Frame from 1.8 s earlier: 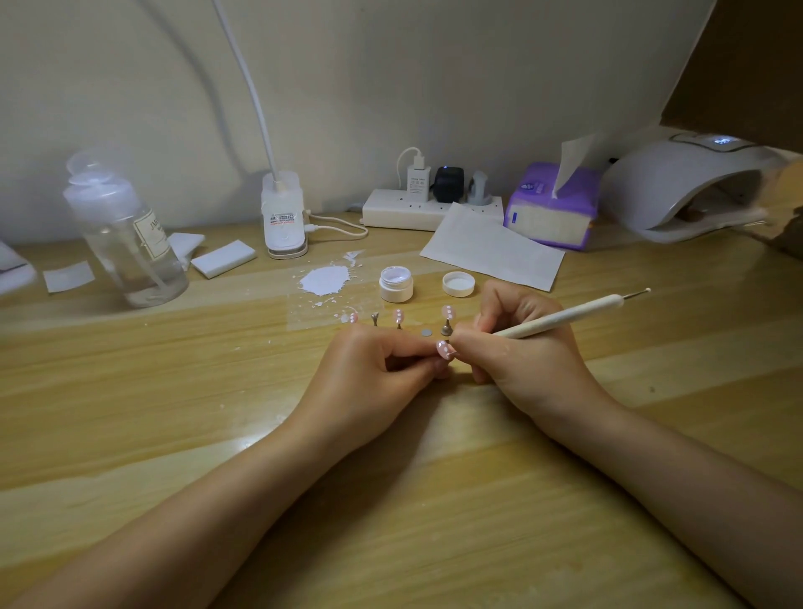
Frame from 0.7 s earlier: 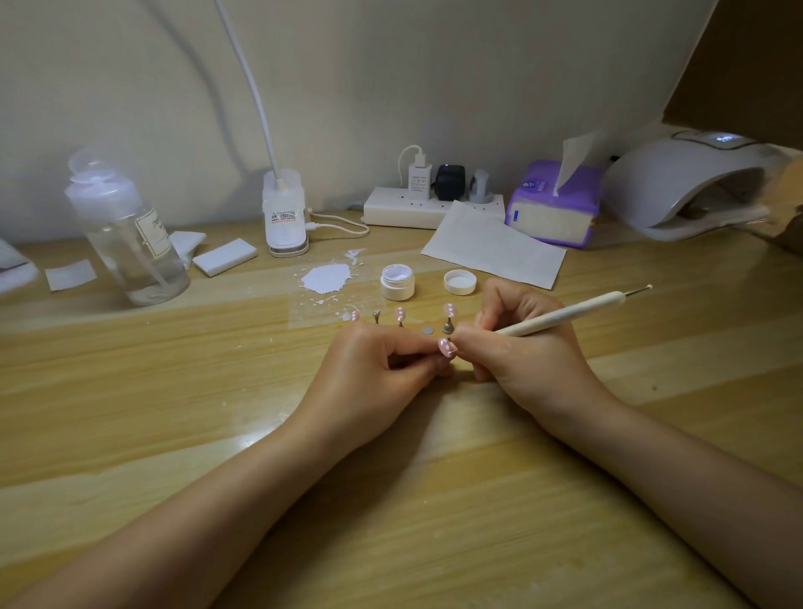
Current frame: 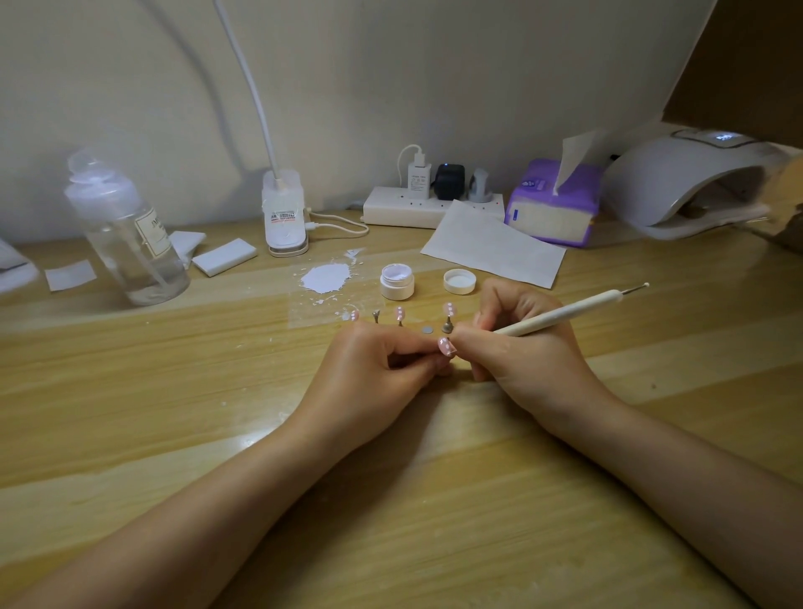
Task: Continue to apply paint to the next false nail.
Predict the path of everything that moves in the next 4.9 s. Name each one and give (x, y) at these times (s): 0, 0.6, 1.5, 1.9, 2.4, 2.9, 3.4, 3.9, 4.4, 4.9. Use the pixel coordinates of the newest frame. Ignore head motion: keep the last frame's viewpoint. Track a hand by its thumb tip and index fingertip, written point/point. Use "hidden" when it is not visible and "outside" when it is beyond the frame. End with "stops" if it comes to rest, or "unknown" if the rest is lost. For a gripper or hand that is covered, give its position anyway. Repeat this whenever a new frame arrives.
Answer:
right hand: (442, 333)/(486, 339) (443, 319)/(489, 333) (441, 325)/(487, 334) (448, 327)/(488, 335) (445, 307)/(490, 327) (448, 317)/(490, 331) (445, 314)/(488, 331) (445, 312)/(490, 328) (446, 317)/(491, 330) (451, 323)/(489, 333)

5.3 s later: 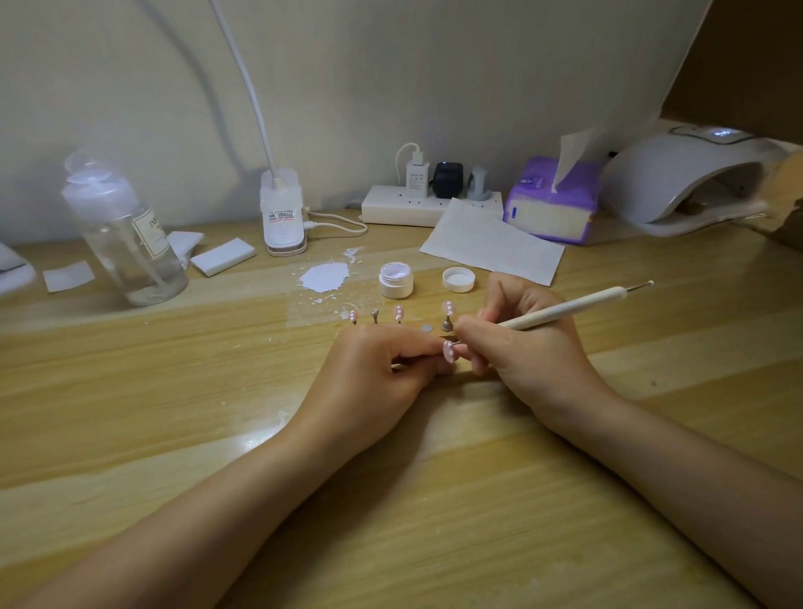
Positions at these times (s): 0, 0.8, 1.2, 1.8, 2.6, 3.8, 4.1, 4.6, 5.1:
white dotting pen: (556, 310) (587, 305) (584, 303) (580, 302) (577, 302) (556, 315) stops
pink false nail on metal stand: (449, 352) (462, 355) (420, 288) (435, 308) (427, 313) stops
pink false nail on metal stand: (399, 314) hidden hidden hidden (403, 314) (441, 356) stops
left hand: (446, 353)/(460, 351) (463, 352)/(477, 345) (428, 299)/(425, 261) (432, 314)/(445, 267) (410, 324)/(406, 321) (444, 360)/(463, 333) (446, 361)/(465, 339) stops
right hand: (448, 315)/(487, 329) (477, 279)/(525, 309) (479, 274)/(532, 303) (475, 277)/(522, 303) (472, 280)/(515, 304) (441, 322)/(484, 334) (439, 327)/(482, 336) (438, 327)/(480, 335) (442, 321)/(483, 335)

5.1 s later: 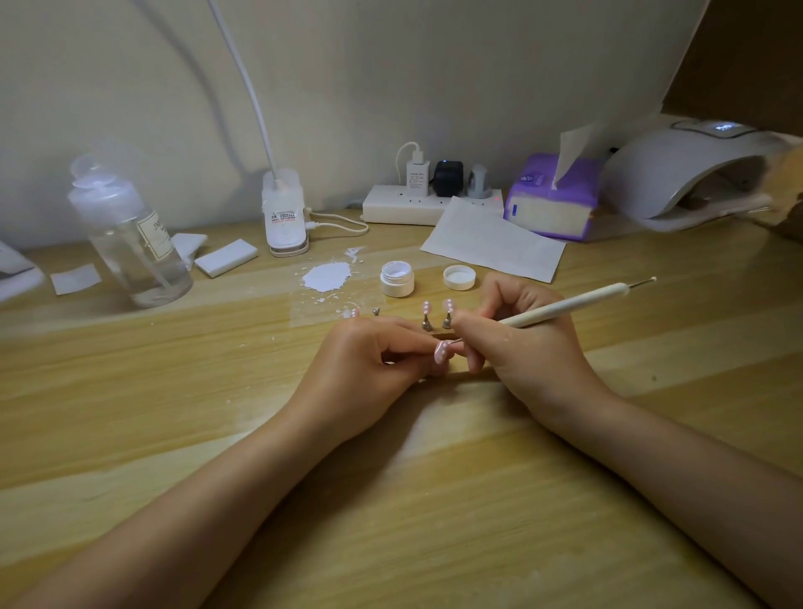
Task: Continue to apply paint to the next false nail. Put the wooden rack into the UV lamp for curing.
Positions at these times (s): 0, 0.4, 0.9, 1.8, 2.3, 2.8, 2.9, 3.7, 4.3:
white dotting pen: (555, 309) (547, 310) (546, 309) (542, 312) (541, 310) (554, 309) (564, 310) (517, 336) (491, 358)
pink false nail on metal stand: (442, 353) (441, 352) (441, 352) (439, 351) (439, 351) (443, 352) (444, 349) (399, 299) (408, 313)
left hand: (448, 358)/(463, 341) (440, 360)/(463, 343) (441, 360)/(457, 352) (437, 363)/(457, 345) (438, 362)/(460, 336) (444, 357)/(465, 341) (446, 357)/(461, 340) (410, 303)/(407, 301) (423, 319)/(414, 316)
right hand: (441, 318)/(482, 332) (438, 325)/(479, 334) (436, 326)/(476, 336) (435, 331)/(475, 341) (434, 328)/(473, 340) (441, 314)/(481, 332) (454, 296)/(492, 319) (482, 313)/(470, 298) (483, 320)/(452, 305)

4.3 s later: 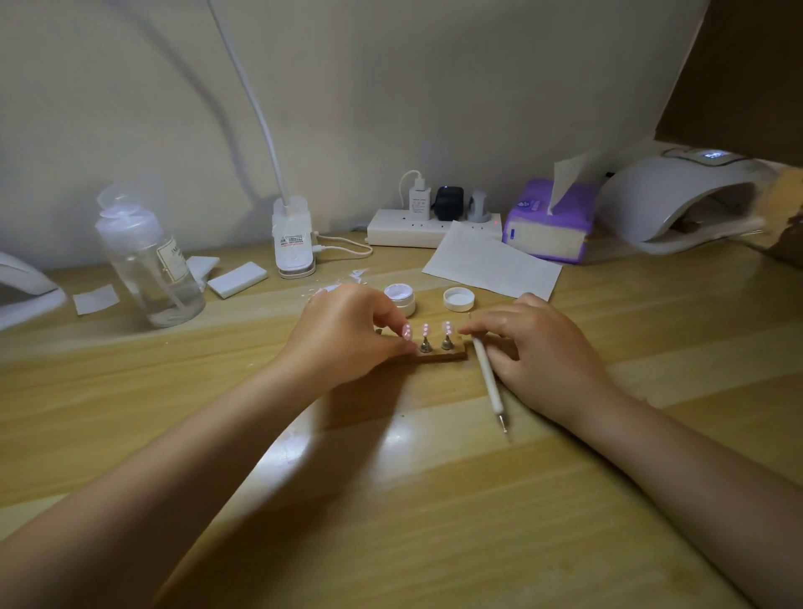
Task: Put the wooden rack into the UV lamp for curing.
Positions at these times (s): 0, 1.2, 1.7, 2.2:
pink false nail on metal stand: (425, 334) (519, 285) hidden hidden
pink false nail on metal stand: (408, 334) (491, 283) hidden hidden
wooden nail rack: (410, 354) (490, 295) (778, 200) (737, 216)
left hand: (422, 340)/(413, 337) (476, 307)/(483, 246) (525, 264)/(536, 238) (651, 260)/(661, 249)
right hand: (480, 340)/(450, 326) (540, 316)/(527, 298) outside (733, 209)/(784, 208)

